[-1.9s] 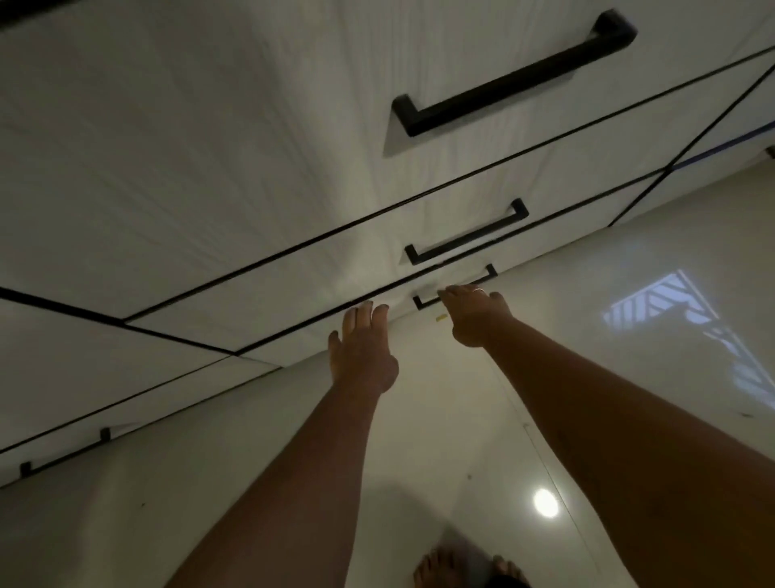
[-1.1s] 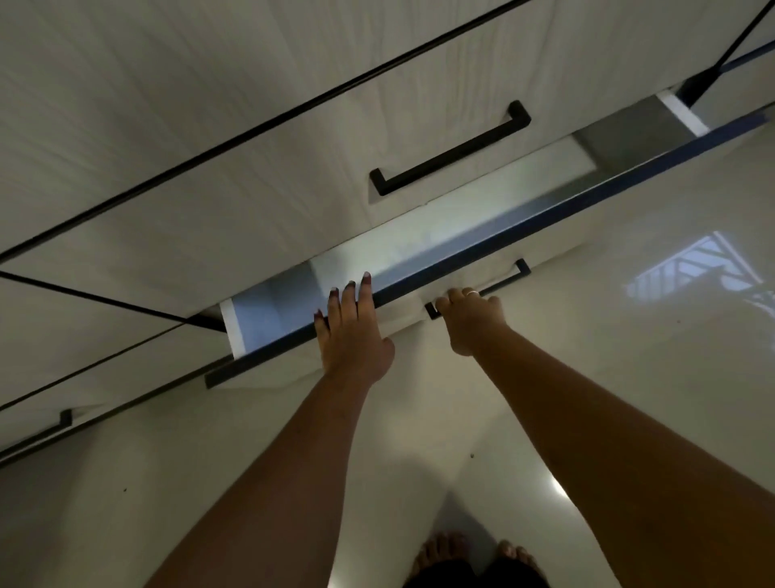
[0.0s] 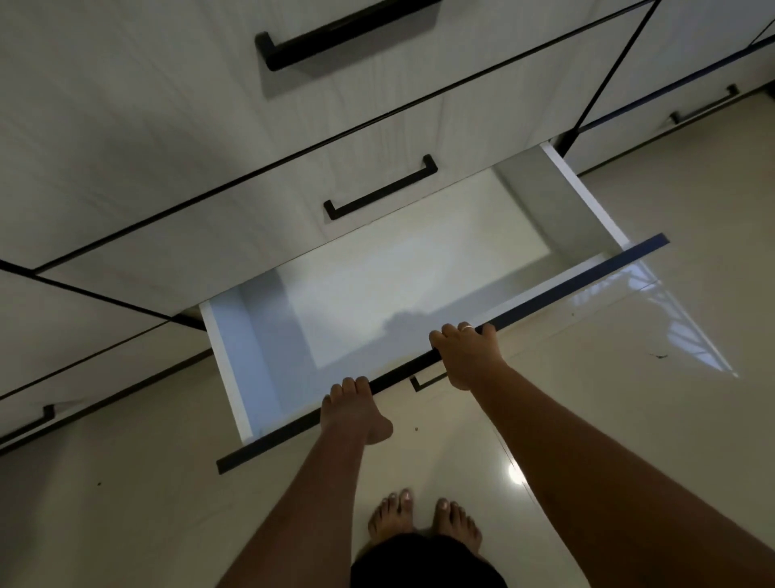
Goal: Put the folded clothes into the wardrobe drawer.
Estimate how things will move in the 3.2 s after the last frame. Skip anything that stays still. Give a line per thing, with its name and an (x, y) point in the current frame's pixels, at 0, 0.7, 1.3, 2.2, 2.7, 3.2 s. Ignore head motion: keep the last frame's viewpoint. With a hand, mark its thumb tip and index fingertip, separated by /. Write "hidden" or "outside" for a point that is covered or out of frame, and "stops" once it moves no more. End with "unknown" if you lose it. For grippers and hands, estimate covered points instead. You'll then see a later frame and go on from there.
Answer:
white wardrobe drawer with black handle: (418, 309) (429, 330) (458, 424) hidden hidden hidden
left hand: (375, 424)/(362, 384) (410, 417)/(385, 376) outside unknown
right hand: (458, 362)/(440, 337) (468, 398)/(450, 365) outside unknown

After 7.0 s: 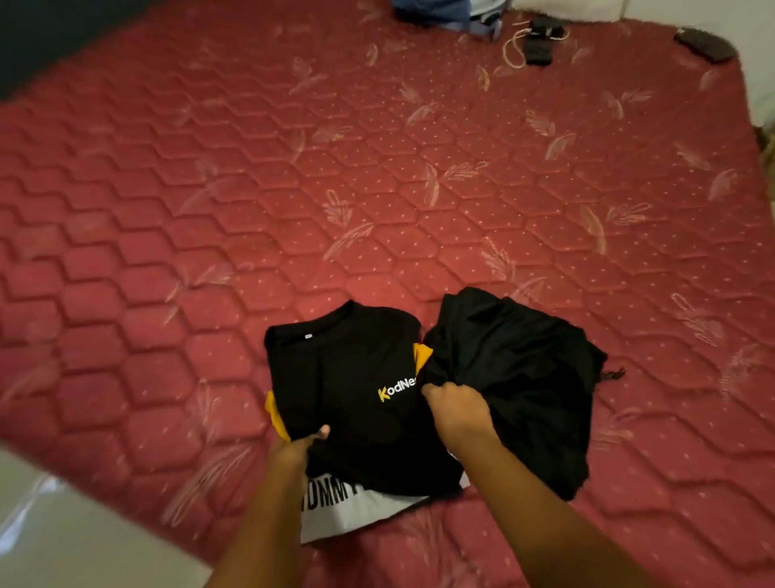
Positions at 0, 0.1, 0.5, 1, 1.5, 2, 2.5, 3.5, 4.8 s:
folded black T-shirt with yellow sleeves and logo: (357, 406) (332, 427) (250, 526) outside outside outside outside outside outside
folded plain black garment: (521, 382) (499, 399) (469, 418) hidden hidden hidden hidden hidden (491, 399)
left hand: (316, 443)/(304, 442) (302, 455)/(289, 448) (209, 558)/(208, 542) outside unknown
right hand: (445, 404)/(434, 393) (425, 422)/(419, 407) (265, 476)/(328, 440) outside outside unknown

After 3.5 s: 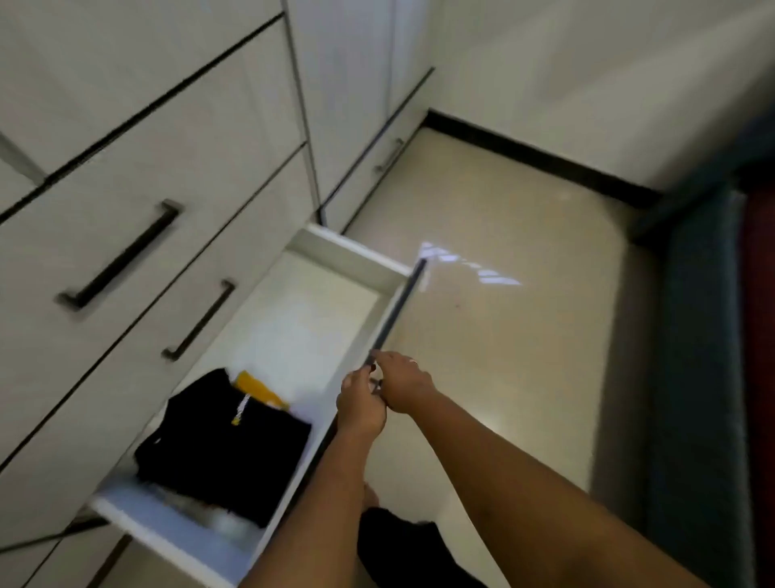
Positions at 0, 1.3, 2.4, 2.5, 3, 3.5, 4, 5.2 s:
white wardrobe drawer with black handle: (285, 394) (285, 394) (285, 394) (285, 394) (285, 394) (285, 394) (285, 394) (318, 350)
folded plain black garment: hidden outside outside outside (449, 392) (379, 341) (322, 313) (328, 311)
left hand: (377, 385)/(372, 365) outside outside outside (428, 418)/(429, 414) (360, 358)/(350, 366) (290, 335)/(287, 352) (359, 409)/(339, 392)
right hand: (378, 382)/(373, 344) outside outside outside (465, 371)/(466, 346) (373, 316)/(373, 293) (320, 296)/(322, 270) (361, 395)/(341, 377)

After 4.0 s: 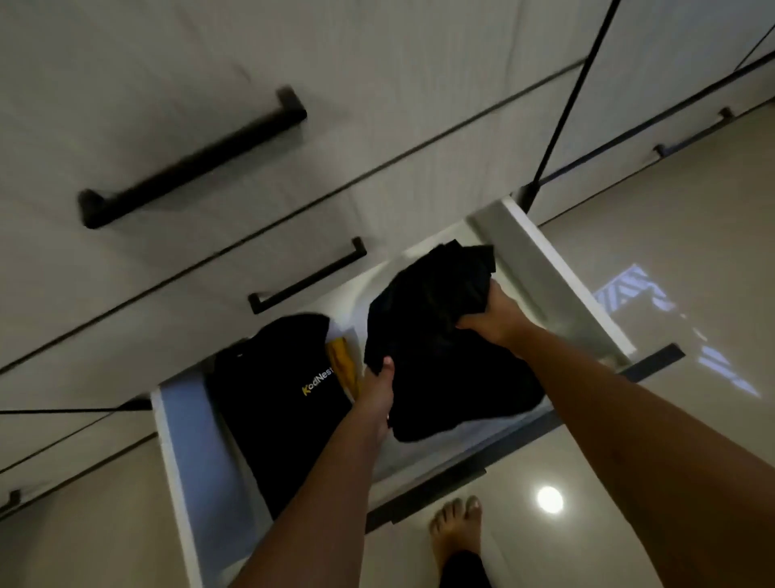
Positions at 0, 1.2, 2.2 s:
white wardrobe drawer with black handle: (400, 394) (409, 400) (375, 362)
left hand: (390, 352)/(379, 362) (425, 499)/(414, 454) (349, 397)/(341, 388)
right hand: (456, 322)/(479, 281) (436, 493)/(427, 436) (382, 373)/(373, 331)

